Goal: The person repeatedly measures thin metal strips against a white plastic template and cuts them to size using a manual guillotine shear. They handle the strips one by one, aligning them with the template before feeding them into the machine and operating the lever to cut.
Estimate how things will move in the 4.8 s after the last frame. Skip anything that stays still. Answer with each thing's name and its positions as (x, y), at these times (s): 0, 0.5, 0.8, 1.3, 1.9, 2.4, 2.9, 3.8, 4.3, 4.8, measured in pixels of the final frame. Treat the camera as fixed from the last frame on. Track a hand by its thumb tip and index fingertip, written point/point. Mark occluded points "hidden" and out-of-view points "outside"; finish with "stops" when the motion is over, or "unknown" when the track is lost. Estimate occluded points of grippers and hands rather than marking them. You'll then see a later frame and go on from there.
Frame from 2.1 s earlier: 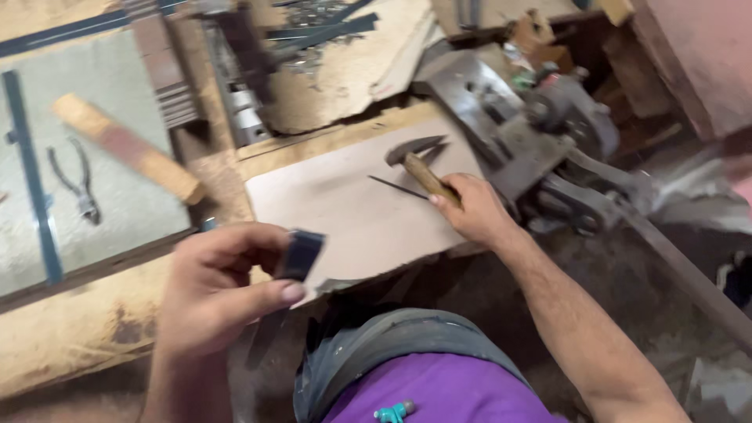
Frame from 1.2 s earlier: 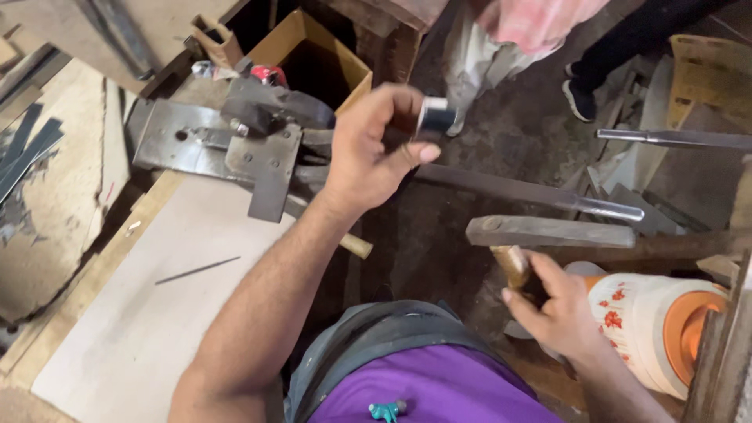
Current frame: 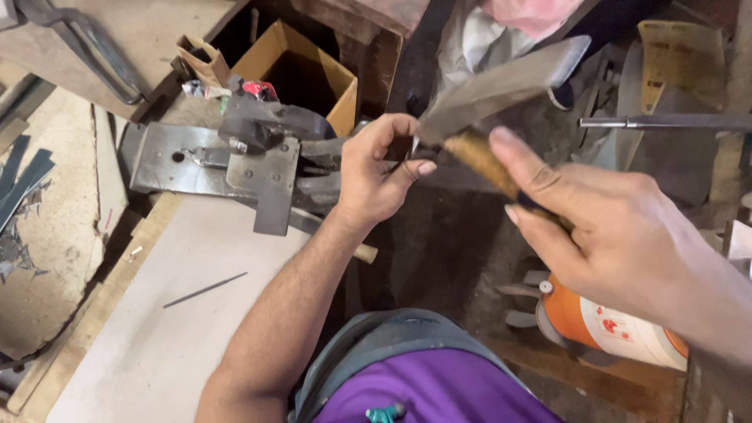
hammer with wooden handle: (479, 147) (517, 175) (314, 265) (213, 242) (234, 234) stops
dark blue metal strip: (411, 148) (298, 141) (58, 370) (194, 380) outside outside outside outside outside outside
white plastic template: (344, 172) (193, 269) (71, 347) (216, 346) (218, 363) (216, 367) (223, 364) (226, 357) (221, 363) (218, 361)
left hand: (434, 164)/(417, 132) (316, 169)/(288, 130) (66, 394)/(11, 369) (187, 398)/(172, 375) outside outside outside outside outside outside
right hand: (516, 222)/(504, 133) (501, 239)/(518, 168) (330, 307)/(301, 265) (209, 290)/(184, 265) (222, 336)/(191, 340) (221, 343)/(193, 344) (218, 348)/(203, 344) (209, 346)/(187, 355) (213, 344)/(189, 355) (214, 343)/(186, 354)

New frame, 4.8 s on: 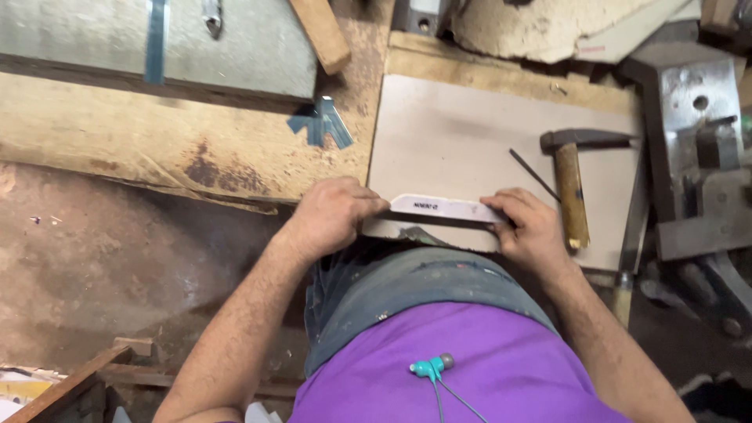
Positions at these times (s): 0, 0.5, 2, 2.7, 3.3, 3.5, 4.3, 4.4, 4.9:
dark blue metal strip: (382, 216) (381, 219) hidden (749, 148) outside outside (735, 140) (741, 140) (734, 140)
left hand: (357, 213)/(382, 204) (354, 220)/(382, 210) (594, 159)/(625, 158) (718, 151)/(740, 141) (715, 136)/(743, 132) (718, 137)/(747, 133) (701, 143)/(724, 141) (710, 141)/(734, 138) (701, 136)/(727, 141)
right hand: (498, 221)/(487, 200) (498, 225)/(486, 204) outside outside outside outside outside outside outside

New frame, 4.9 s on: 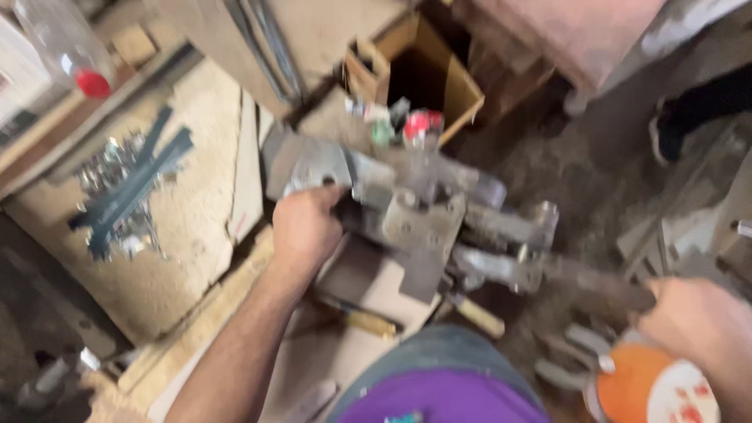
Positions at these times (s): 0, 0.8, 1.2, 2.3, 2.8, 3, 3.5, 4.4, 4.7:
dark blue metal strip: (350, 182) (350, 287) outside outside (227, 422) (232, 402) (241, 373) (232, 396) (248, 372)
white plastic template: (313, 402) (313, 402) (313, 402) (312, 415) (306, 408) (304, 398) (305, 381) (300, 385) (318, 366)
long steel shear lever: (629, 291) outside stops
left hand: (332, 210)/(349, 185) (310, 328)/(337, 300) outside outside outside/(263, 415) outside/(262, 402) (278, 400)/(267, 372) (239, 405)/(243, 397) (260, 381)/(258, 377)
right hand: (634, 318)/(647, 306) (626, 297)/(661, 254) outside/(407, 408) outside outside outside outside/(307, 400) outside/(312, 396) outside/(323, 368)

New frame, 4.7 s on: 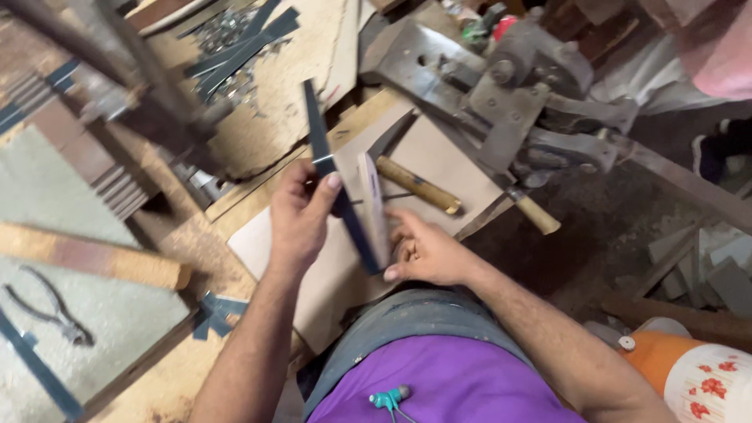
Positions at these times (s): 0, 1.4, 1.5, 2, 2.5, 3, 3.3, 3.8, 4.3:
dark blue metal strip: (327, 167) (444, 39) (443, 40) (444, 39) (441, 52) (439, 65) (451, 35) (316, 136) (226, 284)
white plastic template: (374, 209) (394, 120) (394, 120) (394, 120) (394, 120) (394, 120) (394, 120) (404, 133) (380, 227)
long steel shear lever: (687, 186) (691, 207) (689, 211) (696, 220) (695, 234) (681, 236) (688, 219) (675, 164) (675, 164)
left hand: (336, 177)/(333, 178) (436, 59)/(438, 56) (433, 60)/(433, 60) (430, 60)/(435, 56) (411, 66)/(424, 59) (410, 71)/(425, 63) (430, 50)/(448, 36) (326, 166)/(315, 145) (240, 308)/(223, 289)
right hand: (385, 276)/(377, 212) (679, 223)/(706, 226) (677, 222)/(702, 226) (687, 229)/(698, 230) (684, 235)/(696, 238) (677, 243)/(691, 248) (670, 233)/(680, 238) (436, 166)/(410, 143) (401, 235)/(405, 221)

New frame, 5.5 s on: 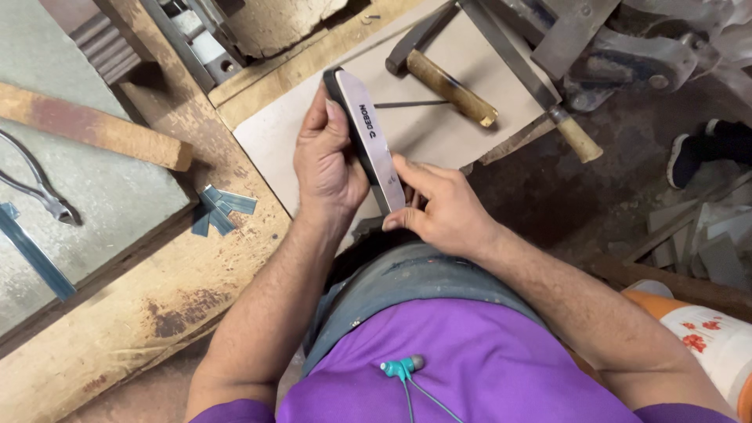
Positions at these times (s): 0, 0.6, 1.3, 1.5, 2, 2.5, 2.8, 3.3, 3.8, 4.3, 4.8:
dark blue metal strip: (333, 80) (340, 102) (330, 142) (334, 171) (400, 165) outside outside outside outside outside outside
white plastic template: (371, 141) (380, 160) (383, 173) (382, 157) (401, 126) stops
long steel shear lever: outside outside outside outside outside outside outside outside outside (742, 159) outside
left hand: (333, 104)/(333, 76) (334, 109)/(343, 102) (326, 150)/(332, 146) (312, 163)/(304, 151) (371, 157)/(382, 152) outside outside outside outside outside outside
right hand: (388, 224)/(384, 154) (392, 223)/(390, 157) (424, 204)/(398, 161) (432, 154)/(407, 136) (468, 111)/(472, 95) (716, 155)/(749, 160) outside (719, 195)/(735, 200) (730, 190)/(745, 197) (723, 185)/(731, 189) (714, 174)/outside

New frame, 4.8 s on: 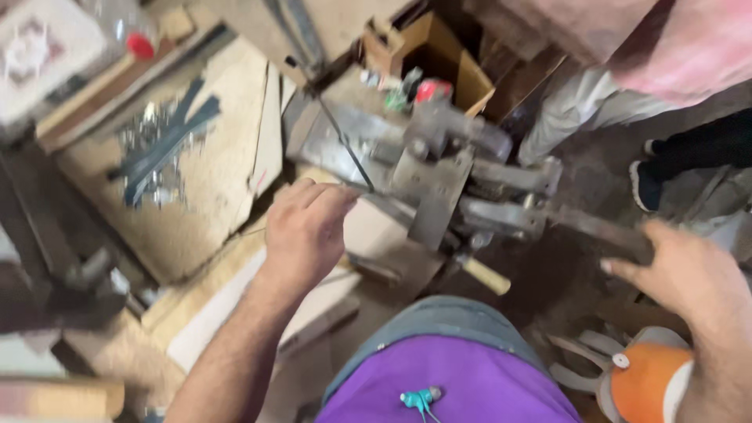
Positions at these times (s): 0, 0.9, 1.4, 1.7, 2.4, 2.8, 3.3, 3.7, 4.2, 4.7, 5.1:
dark blue metal strip: (368, 186) (258, 396) (246, 364) (243, 370) (220, 350) (205, 367) (216, 369) (221, 364) (248, 340) (341, 189) (353, 128)
white plastic template: (320, 324) (297, 329) (300, 336) (301, 312) (280, 354) (275, 368) (289, 366) (296, 361) (325, 303) (304, 331) (304, 331)
long steel shear lever: (629, 240) (508, 276) (508, 276) (508, 276) (508, 276) (508, 276) (508, 276) (508, 276) (508, 276) (678, 257) (628, 219)
left hand: (344, 202)/(352, 198) (271, 395)/(233, 370) (246, 374)/(239, 357) (240, 373)/(236, 355) (260, 363)/(217, 341) (240, 383)/(204, 360) (241, 398)/(229, 368) (239, 384)/(235, 367) (260, 363)/(251, 348) (328, 206)/(334, 189) (334, 148)/(342, 132)
right hand: (602, 264)/(641, 229) (344, 343)/(325, 307) (322, 356)/(321, 326) (313, 341)/(312, 313) (324, 399)/(272, 349) (317, 412)/(259, 368) (324, 417)/(273, 373) outside/(283, 371) (360, 346)/(341, 309) (571, 239)/(596, 206) (627, 242)/(648, 238)

